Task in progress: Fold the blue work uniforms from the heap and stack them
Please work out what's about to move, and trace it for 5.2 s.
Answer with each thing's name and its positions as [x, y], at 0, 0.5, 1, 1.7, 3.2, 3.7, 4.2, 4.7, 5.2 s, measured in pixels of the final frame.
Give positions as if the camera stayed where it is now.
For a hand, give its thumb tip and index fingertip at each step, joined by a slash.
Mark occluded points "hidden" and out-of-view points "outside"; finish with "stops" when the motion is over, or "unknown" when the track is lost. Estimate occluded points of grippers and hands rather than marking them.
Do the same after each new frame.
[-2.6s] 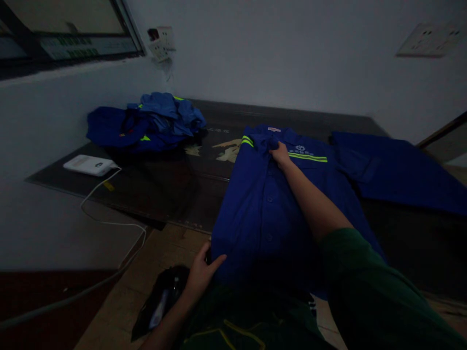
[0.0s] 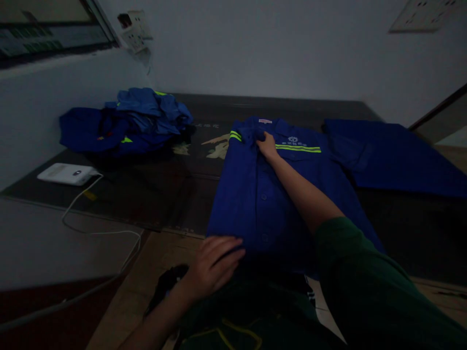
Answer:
blue work shirt with reflective stripes: [271, 194] [277, 188] [273, 178] [272, 169] [270, 174] [272, 173] [271, 174] [274, 176] [271, 183]
left hand: [235, 261]/[246, 250] [244, 259]/[264, 214] [235, 113]/[242, 114] [250, 118]/[246, 126] [245, 129]/[243, 124] [251, 132]/[251, 127] [257, 131]/[252, 123] [250, 128]/[256, 125] [254, 148]/[255, 142]
right hand: [256, 142]/[254, 135] [264, 139]/[267, 131] [268, 138]/[268, 127] [273, 137]/[271, 119] [273, 151]/[270, 137] [272, 151]/[268, 136] [273, 144]/[270, 137] [270, 150]/[265, 145] [257, 155]/[255, 157]

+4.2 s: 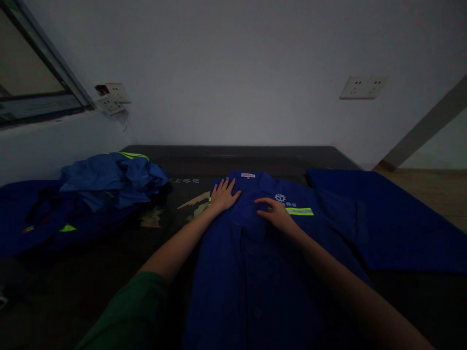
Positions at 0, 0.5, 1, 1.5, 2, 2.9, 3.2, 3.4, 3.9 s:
blue work shirt with reflective stripes: [263, 249] [267, 258] [264, 266] [264, 269] [265, 272] [263, 269] [266, 269] [266, 267] [264, 258]
left hand: [241, 191]/[235, 180] [232, 192]/[238, 187] [238, 216]/[239, 205] [239, 232]/[242, 227] [244, 228]/[244, 228] [235, 215]/[236, 203] [228, 206]/[230, 195] [231, 199]/[230, 189] [230, 192]/[226, 183]
right hand: [259, 211]/[255, 202] [257, 226]/[251, 218] [242, 231]/[240, 232] [245, 230]/[243, 230] [249, 247]/[248, 243] [244, 230]/[245, 228] [240, 230]/[235, 225] [229, 247]/[228, 229] [227, 246]/[229, 224]

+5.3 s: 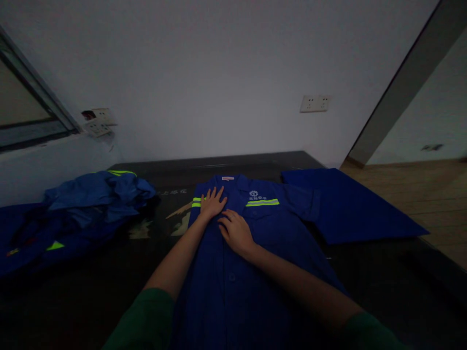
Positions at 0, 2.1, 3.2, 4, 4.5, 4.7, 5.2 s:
blue work shirt with reflective stripes: [247, 249] [237, 300] [230, 305] [231, 289] [232, 297] [232, 298] [228, 277]
left hand: [227, 197]/[224, 187] [223, 201]/[220, 195] [235, 266]/[245, 250] [264, 252]/[266, 236] [274, 249]/[273, 231] [275, 249]/[273, 229] [285, 346]/[299, 310]
right hand: [221, 226]/[218, 221] outside outside outside outside outside [287, 247]/[282, 248]

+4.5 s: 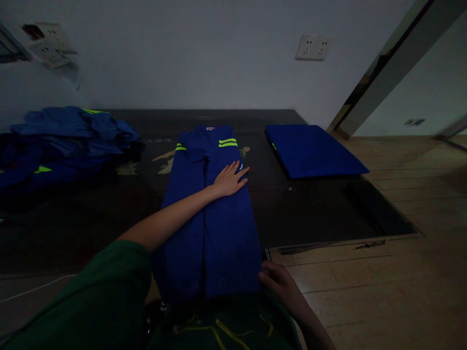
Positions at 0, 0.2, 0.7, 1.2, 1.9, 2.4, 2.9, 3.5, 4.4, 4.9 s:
blue work shirt with reflective stripes: [208, 206] [208, 207] [203, 188] [208, 178] [209, 174] [212, 182] [208, 173] [206, 178] [207, 186] [207, 186]
left hand: [246, 180]/[248, 168] [247, 179]/[248, 167] [240, 222]/[255, 206] [236, 185]/[241, 170] [229, 172]/[232, 161] unknown
right hand: [256, 272]/[254, 277] [254, 275]/[256, 282] [254, 169]/[251, 173] [230, 140]/[229, 136] [228, 125]/[227, 128] [221, 125]/[225, 127] [217, 136]/[223, 130] [215, 137]/[213, 136] [213, 160]/[208, 161] [209, 158]/[206, 158]

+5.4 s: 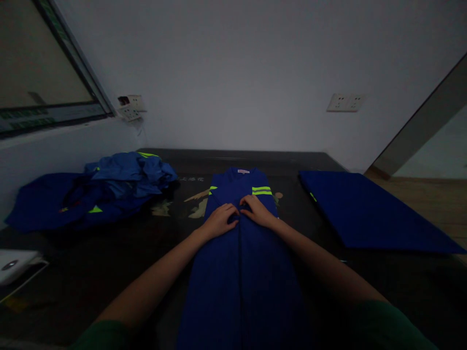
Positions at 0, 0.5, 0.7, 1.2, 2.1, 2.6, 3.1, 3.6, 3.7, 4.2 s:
blue work shirt with reflective stripes: [240, 243] [241, 243] [240, 243] [241, 244] [240, 246] [239, 246] [240, 246] [240, 244] [241, 243] [242, 260]
left hand: [237, 221]/[239, 217] [237, 219]/[243, 215] [239, 221]/[244, 218] [239, 221]/[245, 217] [245, 206]/[243, 208] [244, 211]/[245, 203] [240, 213]/[242, 208] [234, 222]/[238, 220] [234, 222]/[238, 221] [233, 242]/[238, 225]
right hand: [243, 210]/[240, 206] [243, 211]/[241, 210] [249, 208]/[242, 208] [250, 211]/[245, 203] [253, 199]/[249, 195] [253, 199]/[249, 194] [248, 199]/[249, 193] [235, 203]/[235, 192] [234, 203]/[233, 192] [239, 202]/[235, 197]

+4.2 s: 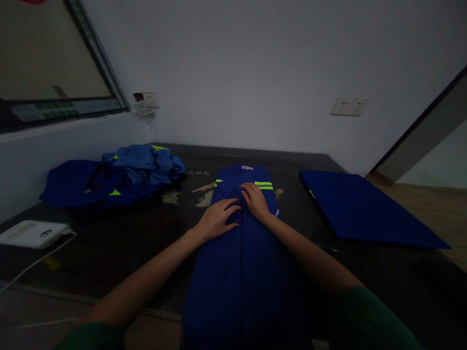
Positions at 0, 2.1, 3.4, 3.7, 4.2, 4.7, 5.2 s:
blue work shirt with reflective stripes: [243, 241] [277, 250] [254, 240] stops
left hand: [237, 225]/[241, 211] [230, 178]/[234, 173] unknown
right hand: [243, 192]/[239, 187] [339, 197]/[328, 189] [285, 196]/[285, 194] [287, 198]/[284, 193] [266, 206]/[273, 197] [269, 206]/[276, 196] [290, 199]/[289, 199]

